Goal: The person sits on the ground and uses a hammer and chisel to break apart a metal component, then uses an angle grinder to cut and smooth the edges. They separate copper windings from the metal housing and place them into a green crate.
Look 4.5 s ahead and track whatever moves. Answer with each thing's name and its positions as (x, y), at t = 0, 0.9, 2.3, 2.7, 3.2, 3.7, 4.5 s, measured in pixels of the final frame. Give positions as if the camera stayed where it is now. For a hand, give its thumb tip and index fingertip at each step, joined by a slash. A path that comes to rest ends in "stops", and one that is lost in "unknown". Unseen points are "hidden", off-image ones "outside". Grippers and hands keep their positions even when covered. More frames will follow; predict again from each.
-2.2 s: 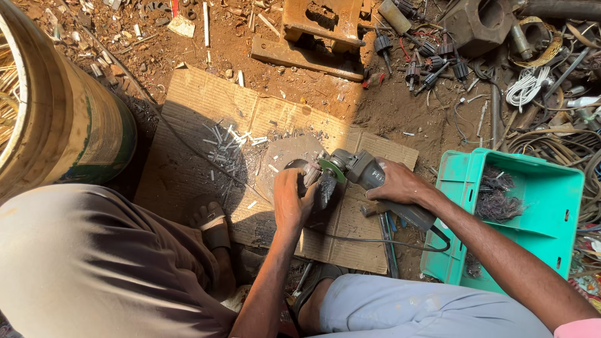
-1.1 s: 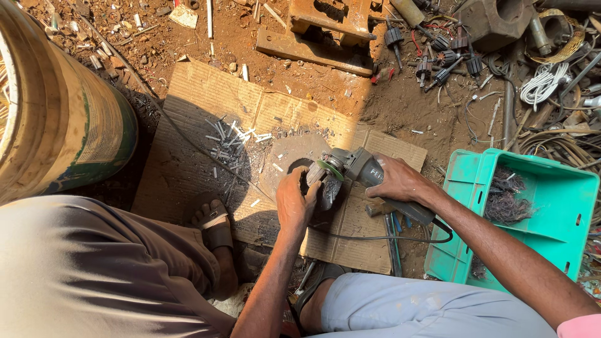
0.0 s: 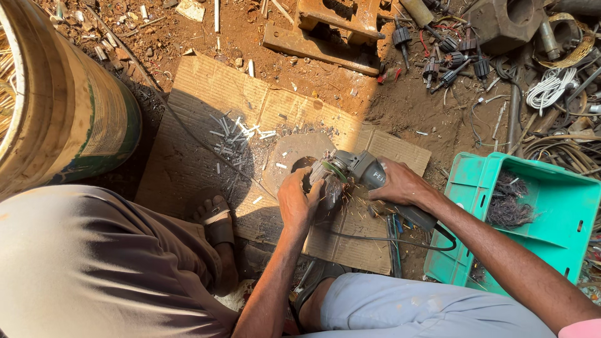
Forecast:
grey angle grinder with green disc: (378, 180) (373, 172) (372, 174) (377, 181) (395, 185) (384, 188) (381, 183)
right hand: (370, 197)/(374, 166) (363, 190)/(370, 154) (363, 189)/(374, 153) (370, 196)/(376, 167) (389, 199)/(397, 177) (377, 204)/(386, 172) (371, 198)/(378, 168)

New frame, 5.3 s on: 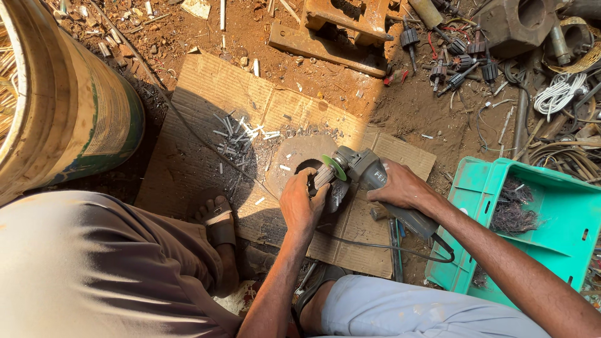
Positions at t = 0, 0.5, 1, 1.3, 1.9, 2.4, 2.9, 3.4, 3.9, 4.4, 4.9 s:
grey angle grinder with green disc: (380, 182) (381, 185) (396, 184) (404, 191) (469, 210) (472, 263) (446, 284) (434, 281) (430, 279) (442, 281) (436, 280)
ribbed motor armature with shaft: (323, 177) (323, 177) (321, 176) (324, 181) (314, 180) (314, 180) (326, 176) (306, 169) stops
cut clump of copper windings: hidden hidden (332, 168) (335, 169) (329, 165) (329, 165) (338, 167) (323, 162) stops
left hand: (327, 187)/(312, 171) (328, 187)/(313, 172) (324, 190)/(311, 171) (337, 192)/(326, 175) (445, 271)/(450, 259) (432, 308)/(445, 293) (378, 187)/(377, 170) (349, 177)/(346, 160) (329, 175)/(322, 162) (325, 181)/(315, 168) (323, 188)/(312, 169)
right hand: (370, 199)/(379, 166) (371, 201)/(380, 169) (381, 196)/(389, 165) (385, 199)/(391, 179) (433, 200)/(433, 198) (449, 260)/(445, 247) (429, 286)/(432, 274) (413, 282)/(428, 274) (410, 280)/(428, 272) (419, 284)/(427, 273) (414, 284)/(429, 278)

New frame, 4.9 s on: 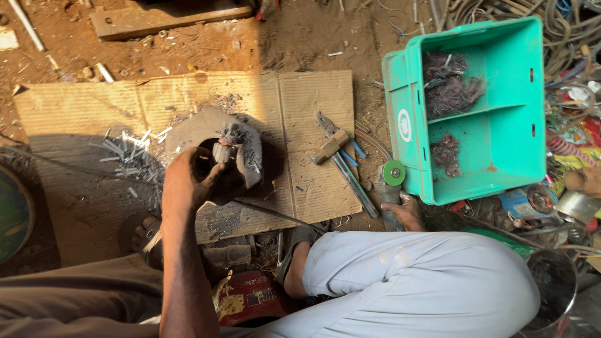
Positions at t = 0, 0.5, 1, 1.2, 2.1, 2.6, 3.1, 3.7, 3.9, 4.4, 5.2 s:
grey angle grinder with green disc: (392, 194) (373, 185) stops
ribbed motor armature with shaft: (223, 152) (219, 145) (240, 150) (237, 152) (236, 152) (237, 150) (235, 158) (227, 164) (226, 162) (222, 153) (232, 144)
cut clump of copper windings: (231, 134) (227, 130) (255, 137) (258, 142) (266, 137) (263, 139) (263, 140) (284, 120) (309, 118) (480, 104) hidden
left hand: (226, 168)/(208, 154) (221, 162)/(194, 154) (228, 172)/(213, 154) (222, 178)/(212, 156) (225, 172)/(209, 151) (213, 170)/(202, 153) (222, 182)/(206, 163) (218, 185)/(208, 170) (215, 180)/(209, 157) (231, 167)/(221, 146) (238, 155)/(220, 132)
right hand: (382, 204)/(395, 192) (394, 200)/(391, 189) (296, 158)/(275, 113) (249, 175)/(223, 125) (250, 159)/(246, 142) (244, 164)/(235, 134) (249, 165)/(240, 148) (269, 144)/(263, 122) (299, 143)/(292, 122) (470, 124)/(473, 105) (304, 144)/(304, 109)

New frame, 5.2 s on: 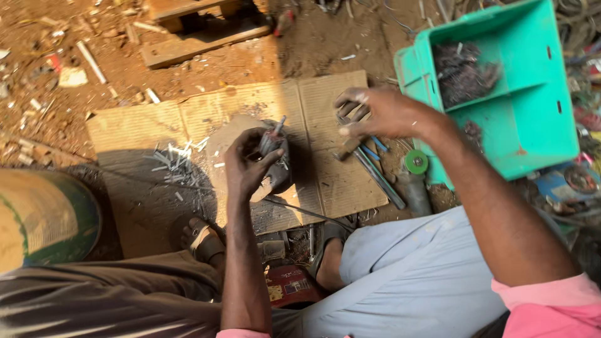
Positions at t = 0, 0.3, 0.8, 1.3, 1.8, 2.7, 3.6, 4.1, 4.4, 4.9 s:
ribbed motor armature with shaft: (270, 143) (266, 137) (289, 110) (276, 106) (273, 110) (269, 115) (268, 122) (269, 123) (275, 107) (275, 107)
left hand: (280, 150)/(263, 130) (277, 147)/(258, 126) (231, 132)/(195, 104) (119, 135)/(95, 80) (159, 114)/(158, 119) (176, 118)/(170, 123) (177, 121)/(171, 134) (184, 129)/(179, 134) (185, 141)/(179, 130) (185, 128)/(173, 138)
right hand: (342, 134)/(339, 103) (264, 157)/(273, 128) (277, 123)/(295, 103) (265, 121)/(279, 96) (270, 126)/(280, 104) (261, 131)/(273, 114) (259, 132)/(266, 117) (262, 135)/(275, 119) (272, 119)/(286, 104) (274, 124)/(281, 97)

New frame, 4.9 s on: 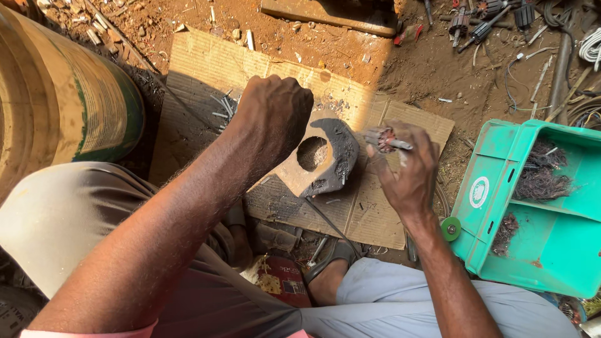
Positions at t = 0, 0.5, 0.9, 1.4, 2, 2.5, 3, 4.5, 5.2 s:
ribbed motor armature with shaft: (380, 138) (383, 138) (367, 143) (359, 150) (361, 145) (357, 141) (367, 139) (386, 140) (365, 141)
left hand: (287, 116)/(272, 120) (282, 123)/(276, 116) (278, 128)/(278, 117) (278, 118)/(274, 113) (281, 120)/(272, 121) (282, 121)/(269, 123) (274, 119)/(275, 111) (289, 122)/(276, 124) (270, 121)/(266, 118)
right hand: (371, 153)/(390, 131) (378, 155)/(394, 136) (359, 155)/(371, 129) (353, 155)/(366, 129) (355, 150)/(370, 123) (352, 151)/(370, 123) (358, 148)/(371, 132) (383, 152)/(397, 134) (358, 154)/(373, 128)

